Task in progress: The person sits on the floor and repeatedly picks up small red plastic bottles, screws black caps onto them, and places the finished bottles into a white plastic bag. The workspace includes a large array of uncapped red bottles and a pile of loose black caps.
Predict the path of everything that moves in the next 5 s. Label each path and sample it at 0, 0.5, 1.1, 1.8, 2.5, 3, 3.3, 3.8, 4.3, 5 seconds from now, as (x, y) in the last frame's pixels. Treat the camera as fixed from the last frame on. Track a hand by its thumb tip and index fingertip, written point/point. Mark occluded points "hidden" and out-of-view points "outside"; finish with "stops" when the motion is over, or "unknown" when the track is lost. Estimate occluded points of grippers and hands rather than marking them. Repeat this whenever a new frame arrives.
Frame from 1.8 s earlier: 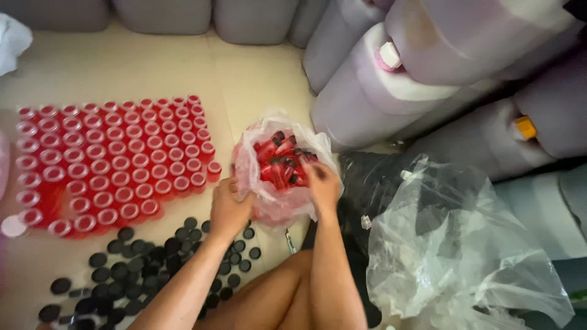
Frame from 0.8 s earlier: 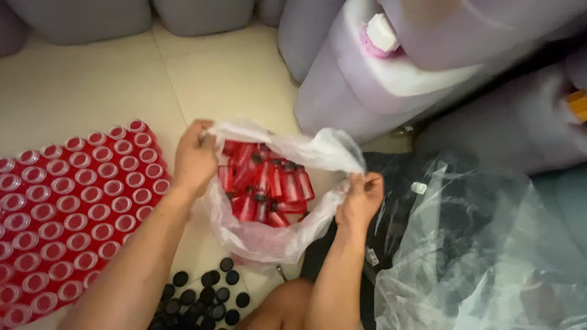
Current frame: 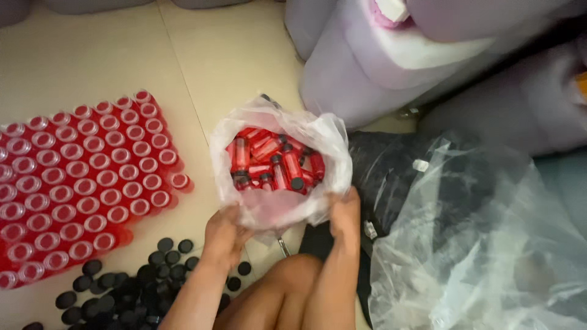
white plastic bag of bottles: (281, 170) (285, 176) (291, 175) (284, 171) (281, 170) (276, 175) (278, 175) (281, 175) (277, 175) (286, 159)
left hand: (243, 211)/(245, 203) (244, 215)/(256, 208) (233, 214)/(250, 206) (235, 184)/(241, 184) (243, 195)/(241, 191) (210, 193)/(214, 186) (248, 157)/(232, 134) (248, 127)/(253, 136) (237, 141)/(213, 129) (252, 200)/(233, 163)
right hand: (329, 195)/(332, 183) (350, 170)/(339, 177) (321, 213)/(318, 203) (315, 201)/(319, 191) (317, 191)/(317, 187) (342, 189)/(336, 192) (332, 179)/(353, 166) (334, 125)/(331, 122) (320, 131)/(332, 130) (324, 86)/(318, 98)

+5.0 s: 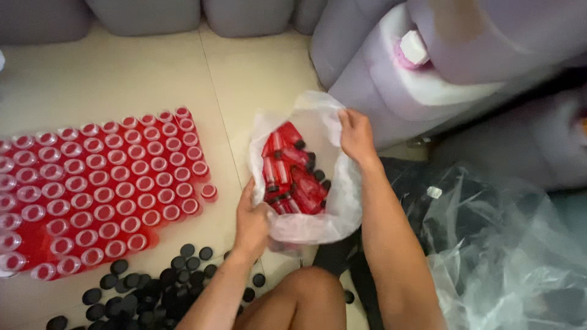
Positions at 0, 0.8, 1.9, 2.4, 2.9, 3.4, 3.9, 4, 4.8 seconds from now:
small red bottle: (140, 242) (140, 242) (142, 237) (134, 262) (107, 328) outside outside outside outside
black bottle cap: hidden hidden hidden (181, 263) (140, 311) (138, 324) (148, 310) (146, 310) outside
left hand: (272, 210)/(256, 174) (257, 222)/(244, 190) (156, 243)/(135, 234) (152, 257)/(135, 247) (143, 319)/(110, 290) (155, 326)/(127, 281) (154, 320)/(131, 280) outside/(133, 278) outside
right hand: (343, 110)/(336, 121) (314, 150)/(323, 136) (172, 277)/(183, 257) (178, 272)/(181, 256) (140, 324)/(128, 302) outside/(123, 318) (149, 320)/(137, 303) (148, 321)/(135, 305) outside

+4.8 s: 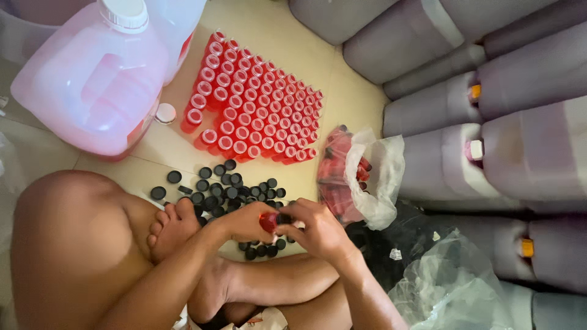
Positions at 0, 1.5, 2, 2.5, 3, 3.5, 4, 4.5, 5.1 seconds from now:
small red bottle: (269, 222) (264, 213) (260, 208) (255, 203) (256, 201) (325, 215) (381, 185) hidden hidden
black bottle cap: (284, 219) hidden hidden hidden hidden (328, 206) (383, 174) hidden hidden
left hand: (272, 238)/(272, 234) (275, 233)/(270, 227) (269, 216)/(257, 217) (261, 210)/(254, 208) (263, 209)/(257, 200) (323, 222)/(338, 205) (349, 190)/(355, 181) (289, 187)/(290, 179) (244, 168)/(241, 151)
right hand: (276, 229)/(280, 214) (266, 196)/(279, 206) (267, 190)/(274, 204) (263, 186)/(269, 199) (259, 183)/(267, 202) (315, 215)/(324, 205) (372, 179)/(381, 178) (305, 194)/(306, 191) (274, 200)/(272, 186)

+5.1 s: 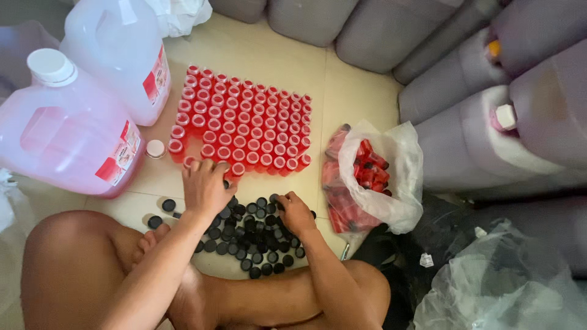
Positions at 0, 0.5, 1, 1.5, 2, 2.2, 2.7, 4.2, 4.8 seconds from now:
small red bottle: (237, 172) (242, 172) (251, 180) (252, 201) (251, 222) (253, 226) (269, 237) (271, 279) (280, 266)
black bottle cap: (278, 203) (264, 177) (264, 173) (256, 198) (262, 217) (267, 219) (261, 246) hidden hidden
left hand: (234, 184)/(226, 167) (241, 181)/(236, 165) (249, 174)/(241, 170) (257, 210)/(248, 174) (264, 227)/(244, 187) (263, 227)/(241, 196) (284, 251)/(278, 249) (276, 301)/(260, 294) (288, 282)/(287, 279)
right hand: (281, 213)/(277, 198) (260, 181)/(268, 172) (262, 180)/(261, 164) (257, 205)/(245, 189) (259, 229)/(260, 210) (257, 229)/(267, 211) (251, 255)/(247, 239) (254, 274)/(278, 276) (282, 248)/(294, 261)

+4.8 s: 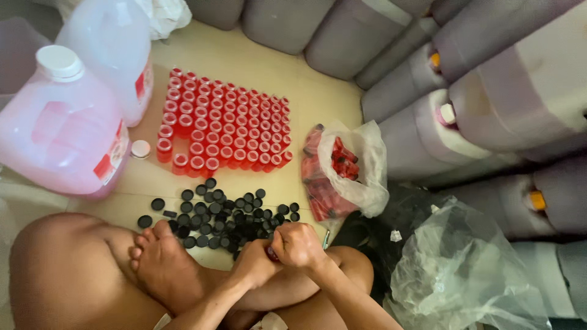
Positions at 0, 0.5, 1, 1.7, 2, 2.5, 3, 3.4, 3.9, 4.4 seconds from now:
small red bottle: (272, 252) (277, 247) (287, 220) (352, 176) hidden hidden hidden hidden hidden hidden
small red bottle: (211, 167) (211, 167) (211, 167) (211, 167) (211, 167) (207, 170) (213, 171) (228, 175) (237, 200) (241, 216)
black bottle cap: hidden hidden hidden hidden hidden (258, 196) (262, 193) (259, 181) (252, 194) (258, 205)
left hand: (284, 262)/(282, 261) (279, 252)/(281, 252) (289, 226)/(288, 212) (319, 174)/(324, 165) (249, 195)/(249, 186) (214, 177)/(205, 158) (211, 174)/(205, 168) (233, 179)/(225, 168) (249, 205)/(238, 180) (257, 218)/(247, 203)
right hand: (276, 233)/(287, 244) (283, 229)/(294, 247) (293, 219)/(291, 218) (344, 175)/(351, 170) (285, 206)/(286, 202) (264, 201)/(252, 191) (262, 199)/(258, 190) (258, 186)/(256, 172) (252, 202)/(242, 189) (249, 208)/(261, 201)

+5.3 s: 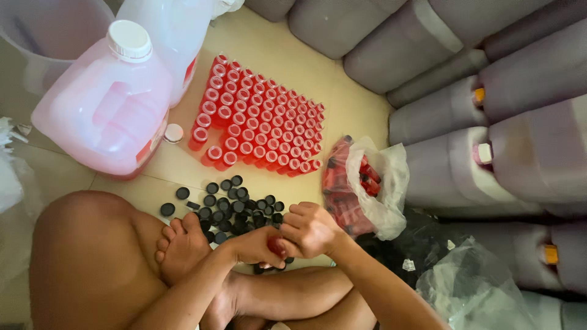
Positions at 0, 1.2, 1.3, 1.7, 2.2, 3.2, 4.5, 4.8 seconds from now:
small red bottle: (276, 245) (264, 223) (263, 225) (263, 224) (259, 216) (366, 195) hidden hidden
left hand: (284, 265)/(280, 259) (274, 227)/(262, 232) (271, 224)/(262, 232) (268, 220)/(261, 229) (263, 221)/(261, 218) (369, 201)/(365, 184) (230, 168)/(225, 151) (228, 171)/(225, 151)
right hand: (276, 243)/(291, 237) (268, 206)/(279, 217) (268, 207)/(278, 219) (269, 208)/(277, 218) (271, 203)/(277, 217) (372, 195)/(368, 192) (265, 207)/(269, 192) (261, 205)/(262, 199)

